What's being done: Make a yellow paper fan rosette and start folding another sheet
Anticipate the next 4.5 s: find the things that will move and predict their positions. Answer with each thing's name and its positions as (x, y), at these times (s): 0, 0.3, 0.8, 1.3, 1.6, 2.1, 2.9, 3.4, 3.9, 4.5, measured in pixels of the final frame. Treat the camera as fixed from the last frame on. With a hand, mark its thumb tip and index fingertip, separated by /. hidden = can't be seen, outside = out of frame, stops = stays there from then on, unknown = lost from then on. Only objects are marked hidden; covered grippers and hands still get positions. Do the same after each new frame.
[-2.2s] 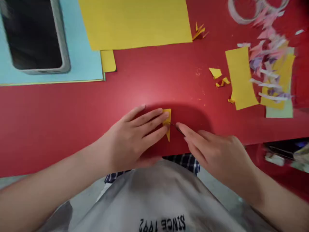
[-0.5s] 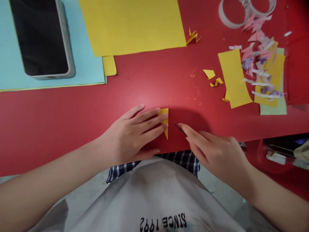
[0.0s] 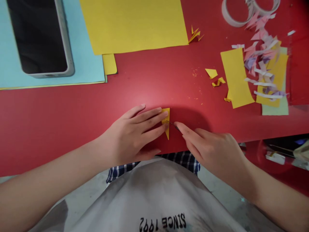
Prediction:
small folded yellow paper triangle: (166, 121) (167, 120) (166, 121) (166, 121) (166, 121) (166, 120) (166, 121) (166, 122) (163, 145) (167, 146)
orange utility knife: (177, 128) (177, 128) (178, 128) (178, 128) (178, 128) (178, 128) (175, 126) (186, 135) (200, 148) (191, 149)
left hand: (158, 148)/(169, 128) (159, 147)/(168, 129) (158, 146)/(168, 128) (159, 149)/(168, 130) (158, 148)/(169, 131) (158, 148)/(168, 131) (158, 148)/(170, 128) (159, 153)/(170, 131) (160, 145)/(160, 142) (169, 151)/(167, 139)
right hand: (197, 139)/(178, 124) (196, 142)/(179, 124) (197, 142)/(181, 125) (195, 139)/(178, 123) (197, 140)/(179, 124) (194, 142)/(179, 125) (197, 141)/(180, 123) (201, 148)/(189, 130) (184, 153)/(182, 134) (174, 148)/(175, 144)

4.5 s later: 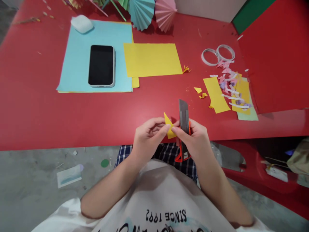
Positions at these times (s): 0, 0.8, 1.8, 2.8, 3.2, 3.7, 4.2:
small folded yellow paper triangle: (169, 126) (160, 118) (157, 124) (158, 123) stops
orange utility knife: (184, 129) (191, 123) (170, 130) (169, 133) stops
left hand: (170, 126)/(169, 122) (158, 123)/(158, 120) (149, 134)/(157, 128) (152, 138)/(158, 128) stops
right hand: (173, 127)/(174, 127) (190, 111)/(184, 113) (176, 135)/(169, 124) (173, 139)/(168, 126) (174, 141)/(167, 128) stops

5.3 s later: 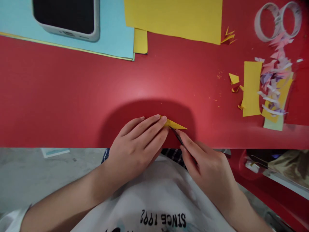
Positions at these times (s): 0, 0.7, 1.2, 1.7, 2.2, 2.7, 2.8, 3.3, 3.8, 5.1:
small folded yellow paper triangle: (172, 124) (172, 124) (172, 124) (172, 124) (172, 124) (172, 135) (172, 142) (174, 97) (191, 20) (208, 32)
orange utility knife: (179, 138) (179, 138) (179, 139) (178, 139) (182, 144) (218, 144) (214, 144) (269, 101) (270, 89) hidden
left hand: (159, 141)/(171, 130) (160, 141)/(170, 130) (160, 142)/(171, 130) (159, 142)/(172, 130) (160, 142)/(172, 130) (160, 148)/(172, 136) (156, 148)/(171, 143) (168, 102)/(166, 100) (198, 20)/(189, 24) (219, 23)/(214, 24)
right hand: (185, 150)/(178, 131) (185, 150)/(178, 131) (186, 149)/(179, 131) (186, 151)/(178, 132) (189, 154)/(180, 136) (209, 145)/(211, 122) (203, 138)/(196, 126) (290, 70)/(273, 78) (296, 58)/(274, 66) (230, 19)/(215, 35)

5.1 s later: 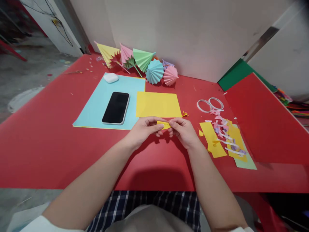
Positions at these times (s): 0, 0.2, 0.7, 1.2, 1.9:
left hand: (165, 125)/(166, 122) (165, 126)/(166, 123) (162, 122)/(161, 113) (160, 119)/(159, 111) (160, 119)/(158, 112)
right hand: (169, 122)/(168, 124) (171, 122)/(169, 125) (171, 123)/(172, 119) (167, 127)/(167, 121) (164, 128)/(165, 127)

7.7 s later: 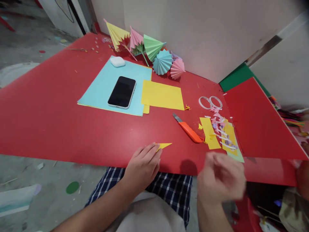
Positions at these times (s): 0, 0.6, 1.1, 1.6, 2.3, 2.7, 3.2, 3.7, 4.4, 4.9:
orange utility knife: (189, 130) (181, 142) (173, 157) (172, 157) (172, 158) hidden hidden hidden (174, 160) (171, 160)
right hand: (203, 151)/(203, 143) (184, 146)/(178, 135) (178, 164)/(172, 154) (179, 165)/(172, 155) (179, 170)/(171, 155) (179, 169)/(170, 155) (179, 169)/(170, 155) (182, 170)/(170, 154) (181, 172)/(173, 158) (176, 173)/(170, 156)

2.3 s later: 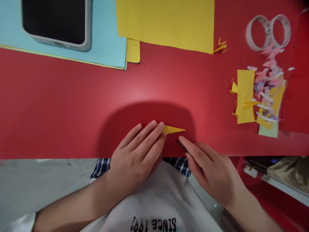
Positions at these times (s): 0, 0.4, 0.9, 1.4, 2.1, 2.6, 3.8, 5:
orange utility knife: (183, 146) hidden hidden hidden (187, 149) (181, 148) (177, 147) (176, 145)
right hand: (191, 157)/(182, 138) (191, 155)/(178, 137) (191, 154)/(179, 136) (194, 155)/(178, 136) (194, 160)/(184, 141) (186, 161)/(179, 139) (184, 161)/(177, 139) (184, 160)/(177, 138)

